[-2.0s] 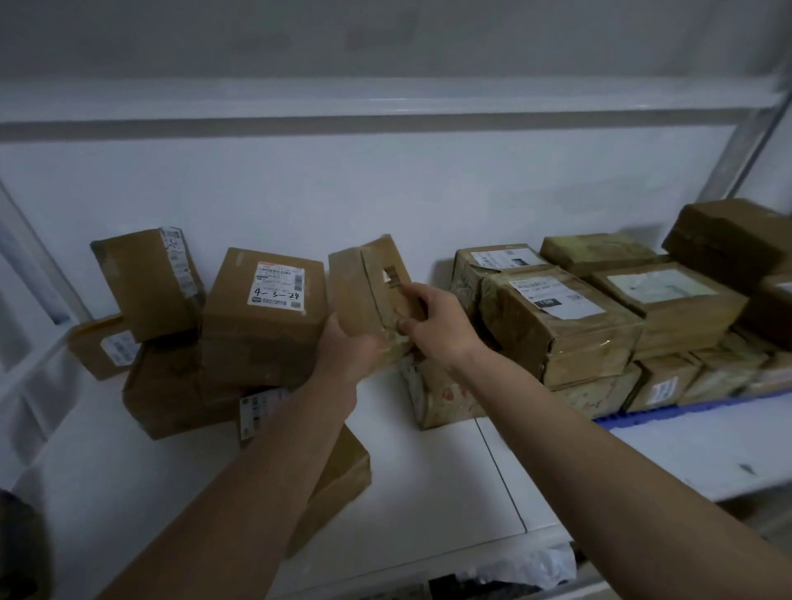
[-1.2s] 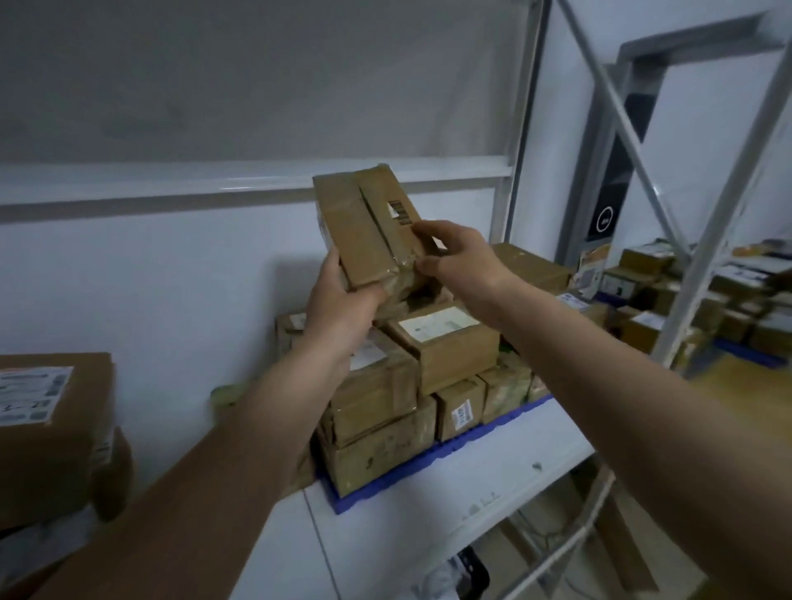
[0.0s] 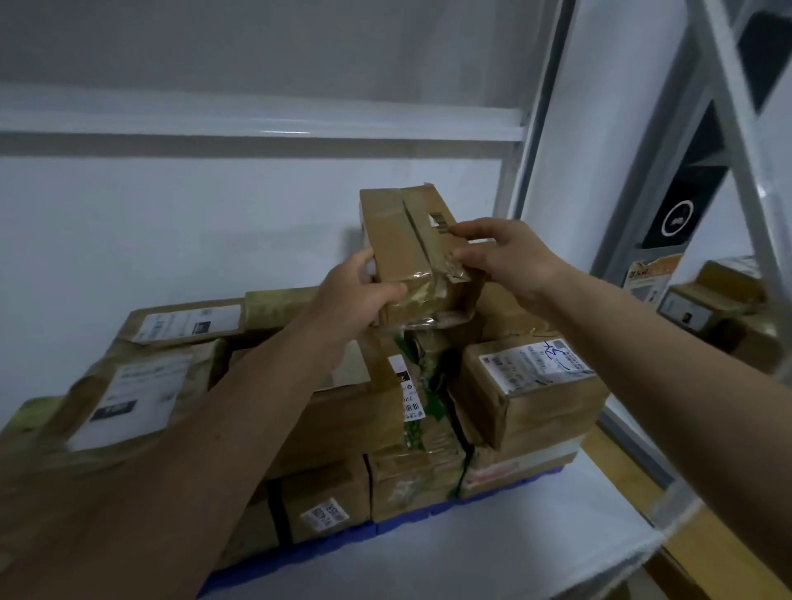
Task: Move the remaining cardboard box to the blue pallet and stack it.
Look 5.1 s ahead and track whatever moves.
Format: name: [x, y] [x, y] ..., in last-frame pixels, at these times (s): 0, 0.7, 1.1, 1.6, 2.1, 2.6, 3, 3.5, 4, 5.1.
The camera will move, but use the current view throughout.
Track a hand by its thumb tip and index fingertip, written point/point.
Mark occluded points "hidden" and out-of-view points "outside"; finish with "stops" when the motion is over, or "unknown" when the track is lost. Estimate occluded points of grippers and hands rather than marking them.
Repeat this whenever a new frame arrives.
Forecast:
cardboard box with taped center seam: [418, 256] [420, 280] [415, 291] [407, 303] stops
left hand: [404, 287]/[388, 248] [422, 307]/[389, 269] [419, 315]/[383, 284] [414, 335]/[388, 293] [409, 350]/[404, 300] [409, 385]/[400, 298] [362, 367]/[330, 312] outside unknown
right hand: [454, 254]/[450, 230] [453, 264]/[445, 253] [449, 277]/[438, 267] [453, 297]/[436, 307] [446, 307]/[433, 318] [436, 308]/[434, 316] [345, 341]/[330, 319] outside outside outside

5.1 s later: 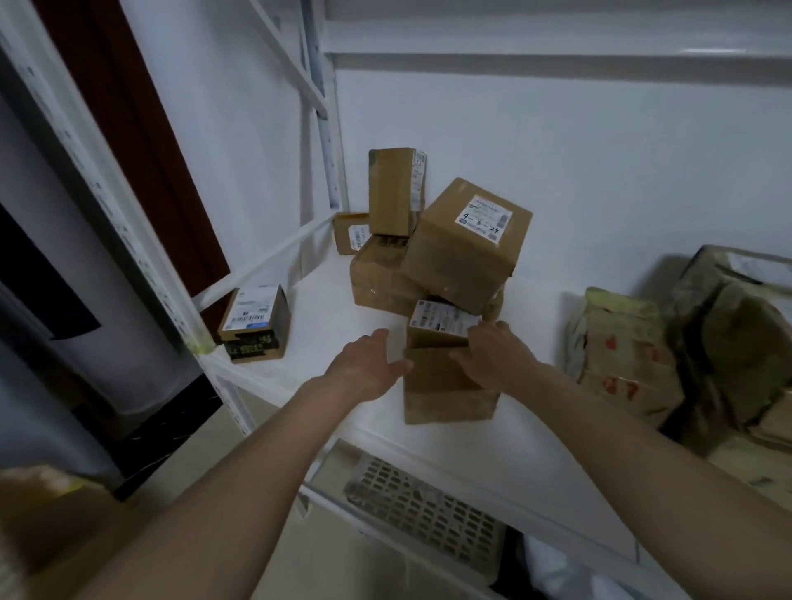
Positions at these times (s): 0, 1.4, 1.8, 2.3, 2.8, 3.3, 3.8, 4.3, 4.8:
small cardboard box with large barcode label: [442, 327] [351, 304] [418, 321] [651, 436] outside outside outside outside outside
left hand: [413, 358]/[386, 327] [318, 329]/[317, 315] [379, 330]/[373, 305] [611, 467]/[604, 424] outside outside outside outside outside
right hand: [451, 346]/[465, 336] [376, 310]/[374, 299] [437, 335]/[439, 338] [733, 499]/[730, 507] outside unknown

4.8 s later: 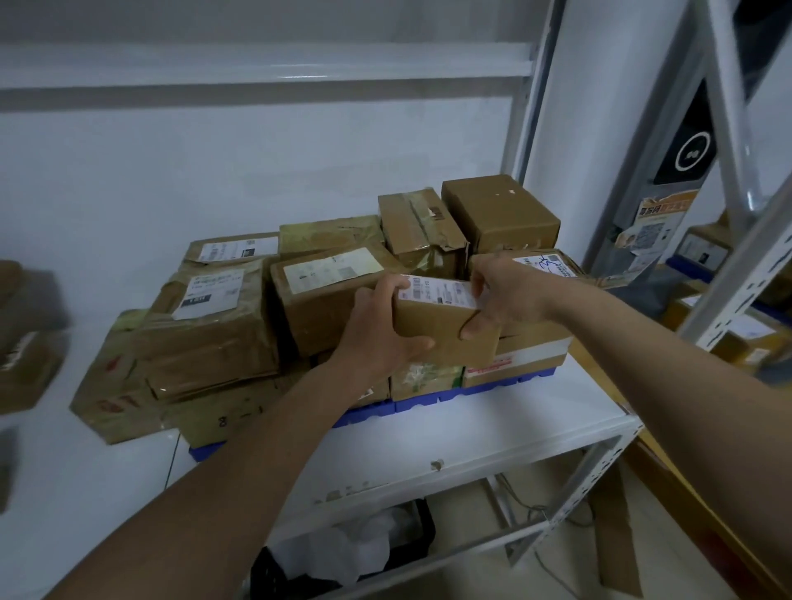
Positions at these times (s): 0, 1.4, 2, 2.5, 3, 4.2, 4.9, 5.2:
small cardboard box with large barcode label: [445, 320] [447, 300] [455, 277] [454, 266] [446, 273] [442, 308] stops
left hand: [432, 339]/[411, 282] [332, 325]/[343, 245] [324, 329]/[346, 243] [323, 332]/[347, 241] [322, 334]/[348, 246] [369, 330]/[361, 249] [377, 329]/[369, 250] [378, 331]/[370, 252]
right hand: [460, 337]/[467, 292] [481, 325]/[449, 252] [498, 299]/[466, 237] [488, 293]/[466, 242] [473, 306]/[451, 260] [410, 296]/[452, 251] [442, 331]/[430, 279] [439, 328]/[430, 282]

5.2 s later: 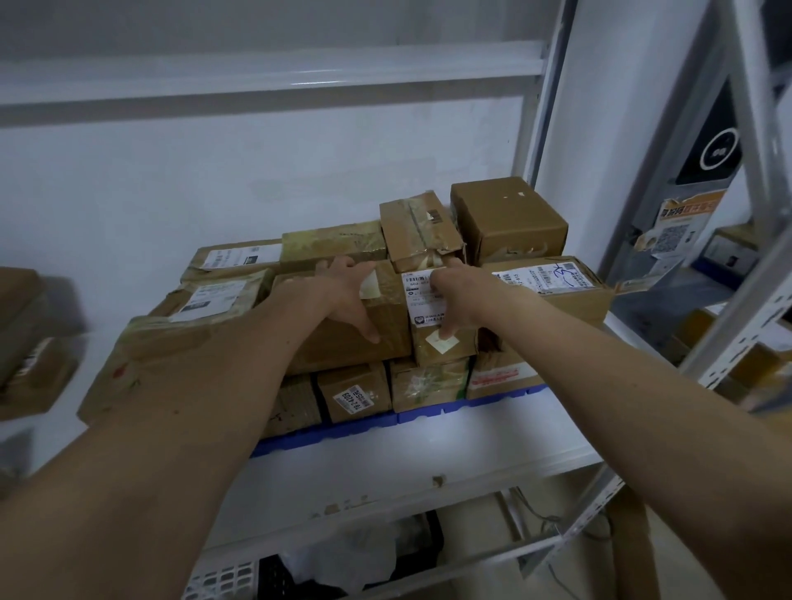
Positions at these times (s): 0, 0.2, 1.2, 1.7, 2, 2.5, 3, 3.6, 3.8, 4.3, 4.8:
large cardboard box labeled 4-3-24: [19, 307] [19, 307] [19, 307] [19, 307] [19, 307] [19, 307] [34, 319] [132, 242] [180, 222] [268, 234] [265, 246]
left hand: [378, 342]/[372, 260] [400, 317]/[371, 257] outside outside outside outside outside outside outside [104, 221]/[122, 214] [117, 215]/[125, 220]
right hand: [440, 340]/[432, 292] [426, 323]/[421, 276] outside outside unknown

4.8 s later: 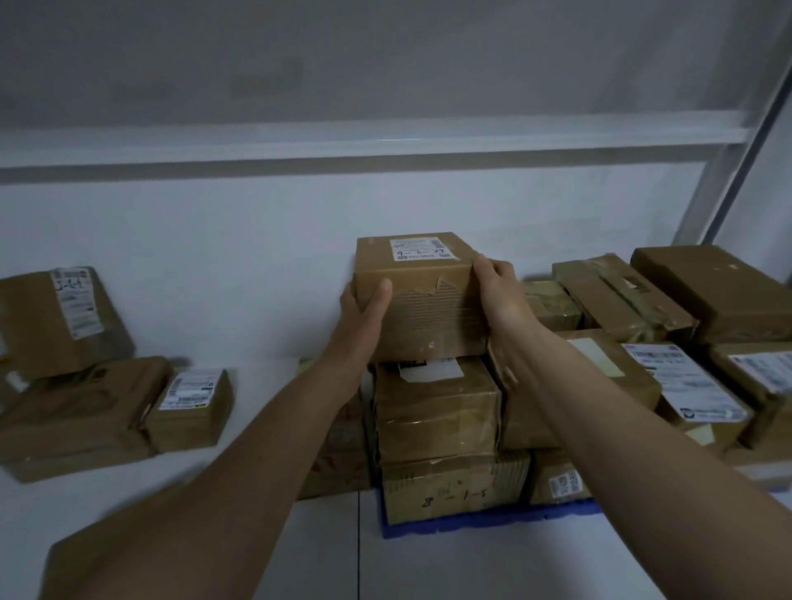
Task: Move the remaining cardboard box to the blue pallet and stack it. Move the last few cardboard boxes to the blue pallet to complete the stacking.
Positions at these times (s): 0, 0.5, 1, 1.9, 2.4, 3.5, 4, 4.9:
large cardboard box labeled 4-3-24: [421, 296] [423, 295] [423, 295] [436, 287] stops
narrow cardboard box labeled 3-2-5: [62, 322] [62, 322] [62, 322] [62, 322] [62, 322] [62, 322] [47, 319] outside
left hand: [387, 276]/[362, 275] [385, 276]/[363, 279] [383, 274]/[375, 273] [261, 389]/[231, 354] [81, 518]/[60, 481] outside [66, 354]/outside outside
right hand: [480, 256]/[480, 264] [479, 256]/[480, 263] [462, 263]/[489, 245] [264, 405]/[249, 347] [131, 493]/[133, 425] [39, 391]/[59, 367] [109, 333]/[110, 332] outside/[20, 309]

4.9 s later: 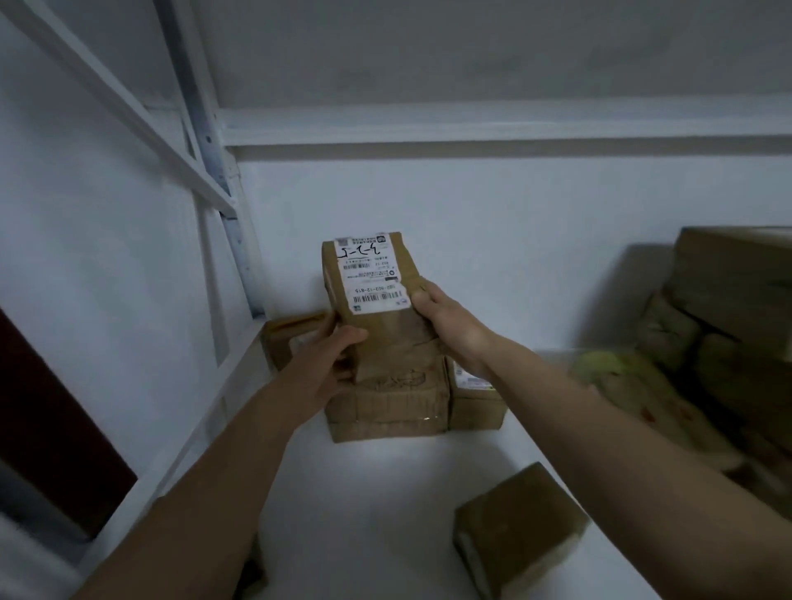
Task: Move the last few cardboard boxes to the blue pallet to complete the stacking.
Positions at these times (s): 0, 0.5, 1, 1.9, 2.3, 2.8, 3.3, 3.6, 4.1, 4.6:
narrow cardboard box labeled 3-2-5: [377, 306] [573, 359] outside outside outside outside outside outside stops
left hand: [370, 334]/[364, 307] [577, 375]/[578, 372] outside outside outside outside outside outside outside outside/[736, 566]
right hand: [406, 289]/[400, 280] [644, 362]/[633, 326] outside outside outside outside outside outside outside outside/[733, 491]

